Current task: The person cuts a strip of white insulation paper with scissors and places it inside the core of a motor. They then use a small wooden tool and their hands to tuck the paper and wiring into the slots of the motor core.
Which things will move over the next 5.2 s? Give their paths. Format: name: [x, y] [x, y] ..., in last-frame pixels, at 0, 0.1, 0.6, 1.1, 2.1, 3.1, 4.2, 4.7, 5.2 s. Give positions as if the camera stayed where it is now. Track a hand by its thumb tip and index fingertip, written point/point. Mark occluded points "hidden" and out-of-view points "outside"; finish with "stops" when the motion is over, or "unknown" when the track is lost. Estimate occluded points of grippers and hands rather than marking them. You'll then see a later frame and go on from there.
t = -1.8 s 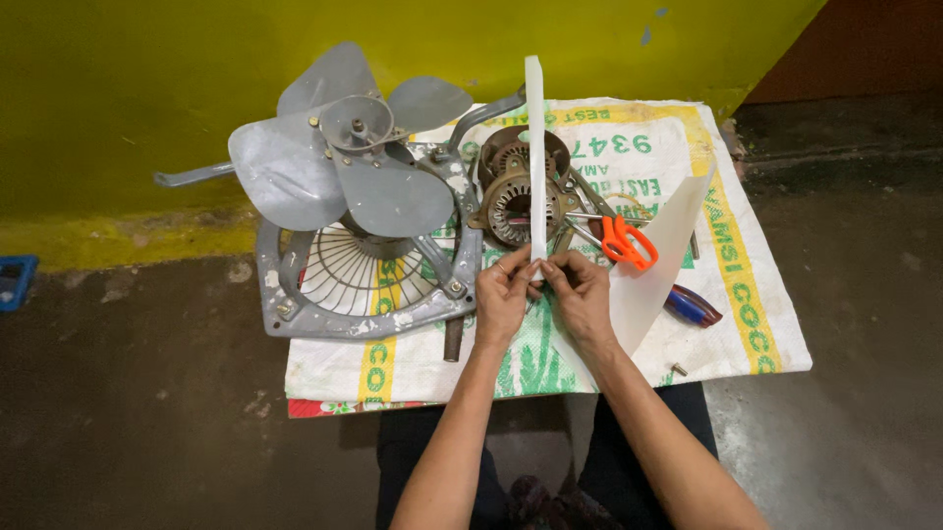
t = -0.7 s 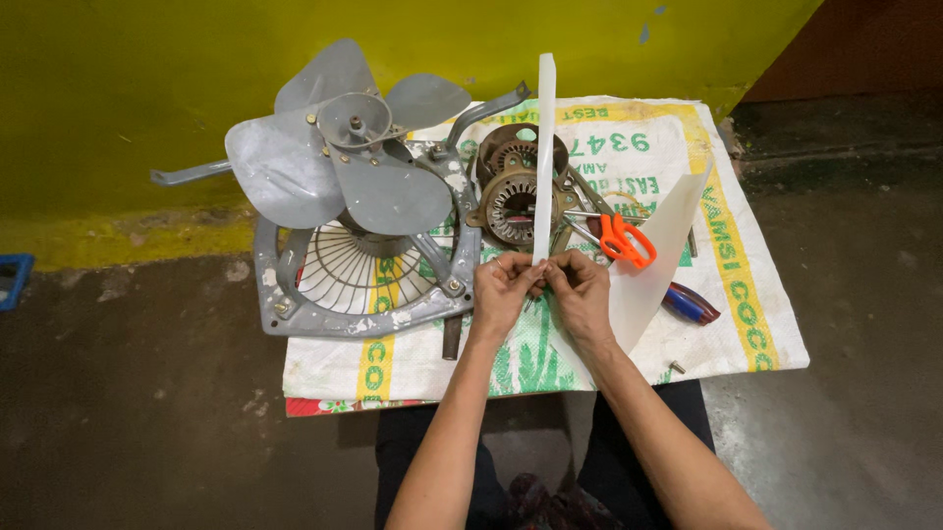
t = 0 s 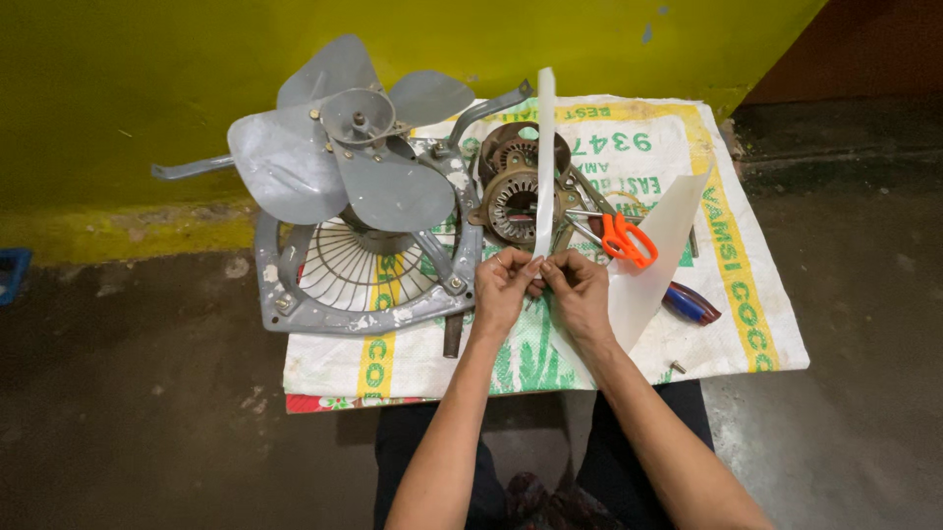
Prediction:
orange-handled scissors: [611, 237] [611, 237] [611, 237] [611, 237] [611, 237] [611, 237] [593, 285] [588, 321] [573, 293]
long narrow white paper strip: [545, 165] [552, 161] [569, 183] [578, 186] [594, 210] [587, 200] [576, 189] [565, 186] [581, 195]
left hand: [539, 260]/[541, 260] [538, 261]/[538, 264] [540, 263]/[538, 262] [532, 251]/[541, 266] [533, 252]/[536, 258] [522, 249]/[525, 261] stops
right hand: [544, 264]/[541, 271] [543, 266]/[541, 272] [547, 252]/[549, 259] [552, 242]/[552, 249] [546, 243]/[549, 250] [539, 243]/[540, 255] [607, 323]/[612, 282] [600, 357]/[596, 323] [592, 317]/[578, 296]

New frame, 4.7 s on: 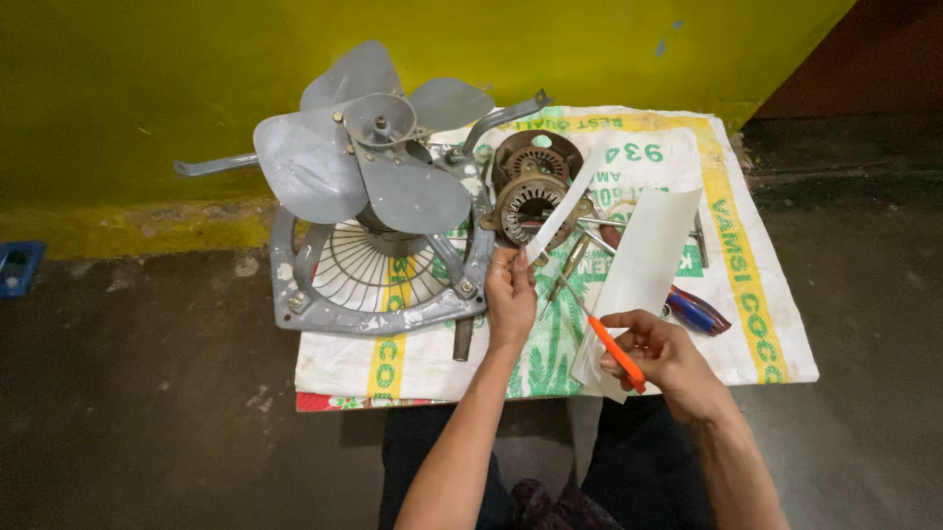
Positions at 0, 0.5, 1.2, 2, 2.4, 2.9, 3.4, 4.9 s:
orange-handled scissors: [597, 325] [582, 297] [582, 296] [581, 298] [565, 306] stops
long narrow white paper strip: [576, 191] [592, 201] [598, 212] [603, 213] [603, 213] [602, 192] [638, 216] [633, 187]
small folded white paper pieces: hidden hidden hidden [530, 252] [523, 257] [532, 271] [536, 262] [544, 257]
left hand: [523, 253]/[530, 261] [524, 255]/[530, 264] [528, 254]/[534, 265] [524, 252]/[530, 263] [536, 255]/[529, 263] [555, 263]/[540, 273] [547, 260]/[542, 260] [536, 254]/[537, 255]
right hand: [607, 361]/[603, 328] [600, 321]/[585, 300] [597, 329]/[588, 298] [596, 335]/[590, 302] [588, 312]/[582, 292] [570, 258]/[591, 273] [576, 245]/[578, 254] [559, 247]/[560, 234]

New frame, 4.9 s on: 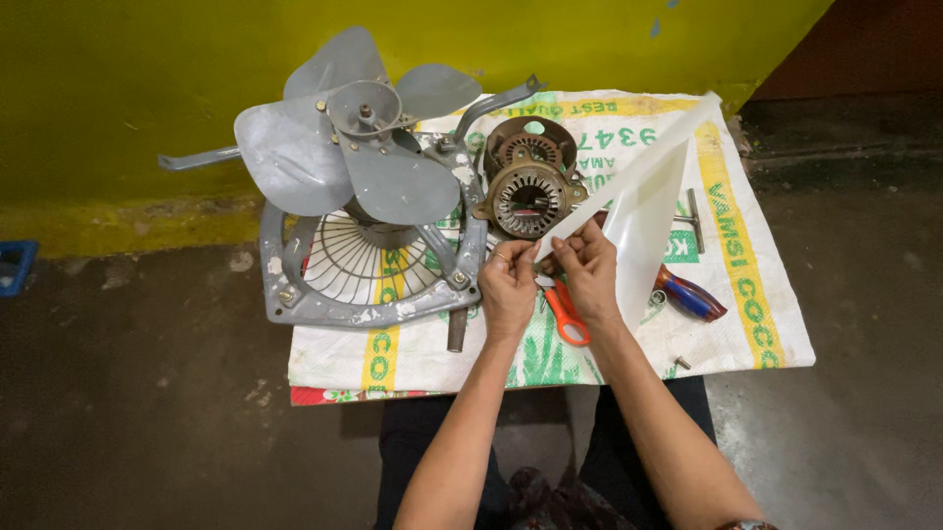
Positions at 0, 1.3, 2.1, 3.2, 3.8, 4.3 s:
orange-handled scissors: [558, 302] [558, 302] [558, 302] [558, 300] [563, 309] [608, 319]
long narrow white paper strip: [628, 177] [647, 193] [647, 198] [574, 190] stops
right hand: [554, 240]/[555, 226] [551, 241]/[555, 233] [547, 244]/[554, 244] [560, 305]/[569, 286] [577, 341]/[585, 309] [631, 357]/[620, 312]

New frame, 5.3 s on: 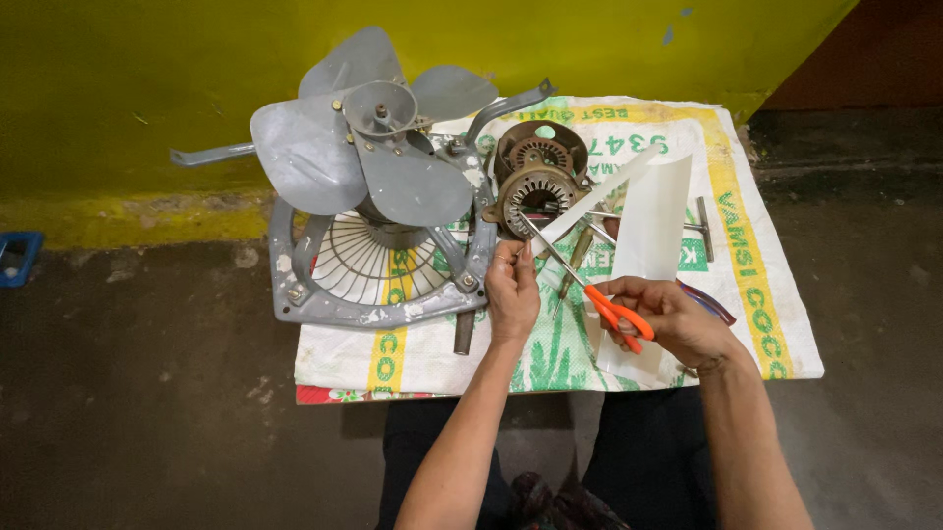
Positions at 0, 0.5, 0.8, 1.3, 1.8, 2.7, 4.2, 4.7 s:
orange-handled scissors: [594, 296] [593, 294] [596, 295] [599, 296] [594, 314] [563, 320] stops
long narrow white paper strip: [595, 196] [597, 194] [597, 191] [606, 204] [606, 204] [622, 204] [627, 226] [631, 223]
left hand: [528, 247]/[532, 259] [530, 247]/[534, 257] [530, 248]/[536, 256] [526, 246]/[531, 252] [548, 249]/[532, 265] [533, 244]/[534, 251] [542, 248]/[542, 249] [542, 248]/[543, 256]
right hand: [617, 327]/[596, 302] [615, 326]/[595, 301] [620, 329]/[598, 298] [621, 333]/[598, 294] [622, 328]/[607, 306] [579, 241]/[586, 250] [556, 252]/[565, 243] [558, 249]/[559, 247]

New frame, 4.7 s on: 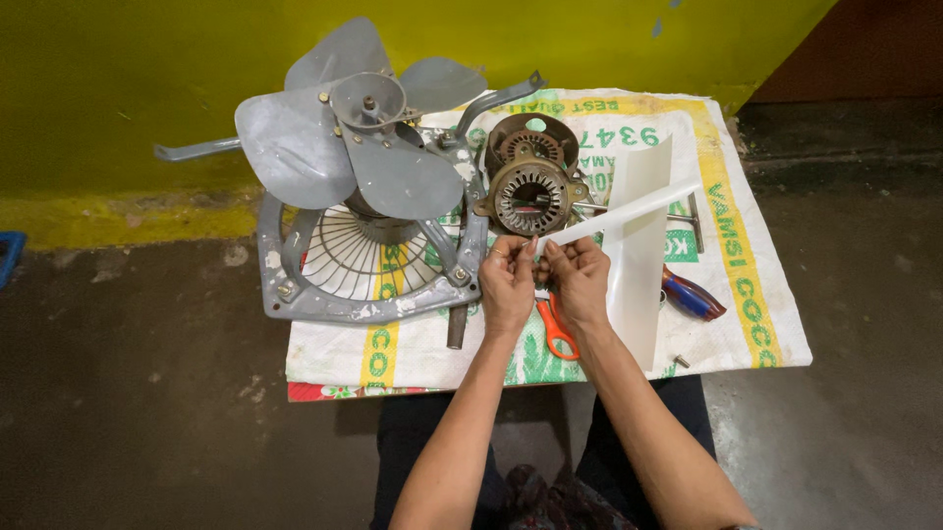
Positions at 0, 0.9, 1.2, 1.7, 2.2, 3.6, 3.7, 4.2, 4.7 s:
orange-handled scissors: [550, 312] [550, 312] [550, 312] [550, 312] [545, 315] [575, 288] [574, 286] [577, 283] [582, 289]
long narrow white paper strip: [619, 215] [615, 216] [615, 214] [604, 208] [591, 205] [590, 178] [594, 180] [589, 194] [586, 198]
right hand: [549, 244]/[550, 242] [552, 243]/[544, 247] [549, 244]/[544, 246] [545, 251]/[543, 250] [548, 338]/[554, 309] [593, 313]/[580, 289] [594, 311]/[580, 286] [593, 308]/[579, 285] [596, 322]/[585, 293]

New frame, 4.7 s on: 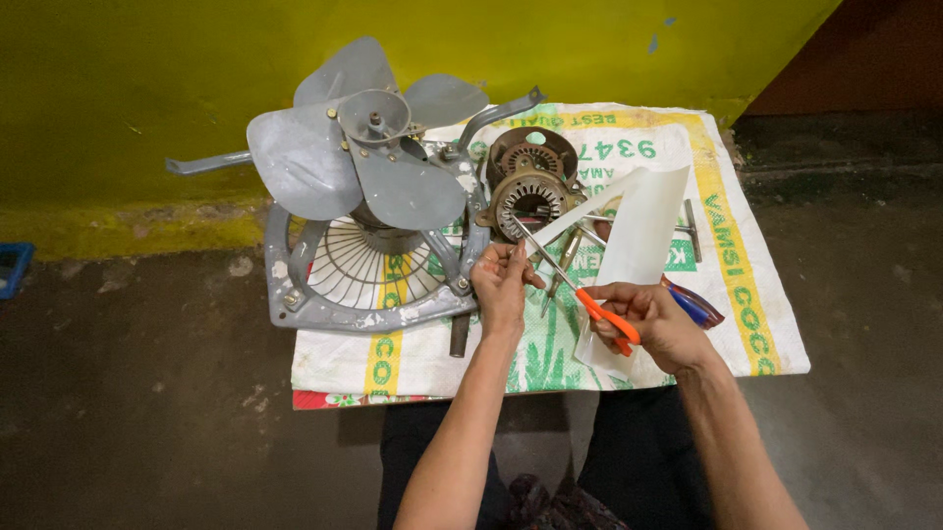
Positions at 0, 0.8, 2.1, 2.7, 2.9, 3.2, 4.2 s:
orange-handled scissors: [584, 296] [580, 296] [580, 298] [575, 280] [558, 292] [561, 276] [550, 291]
wide curled white paper sheet: [635, 256] [635, 256] [635, 256] [635, 256] [635, 256] [635, 256] [641, 214]
left hand: [523, 245]/[523, 254] [524, 246]/[524, 254] [526, 247]/[526, 254] [533, 275]/[518, 255] [531, 279]/[511, 251] [529, 278]/[517, 260] [545, 267]/[524, 264]
right hand: [596, 329]/[586, 300] [610, 319]/[580, 303] [595, 328]/[583, 300] [593, 311]/[587, 273] [571, 325]/[571, 293] [594, 304]/[597, 265] [582, 243]/[594, 238]

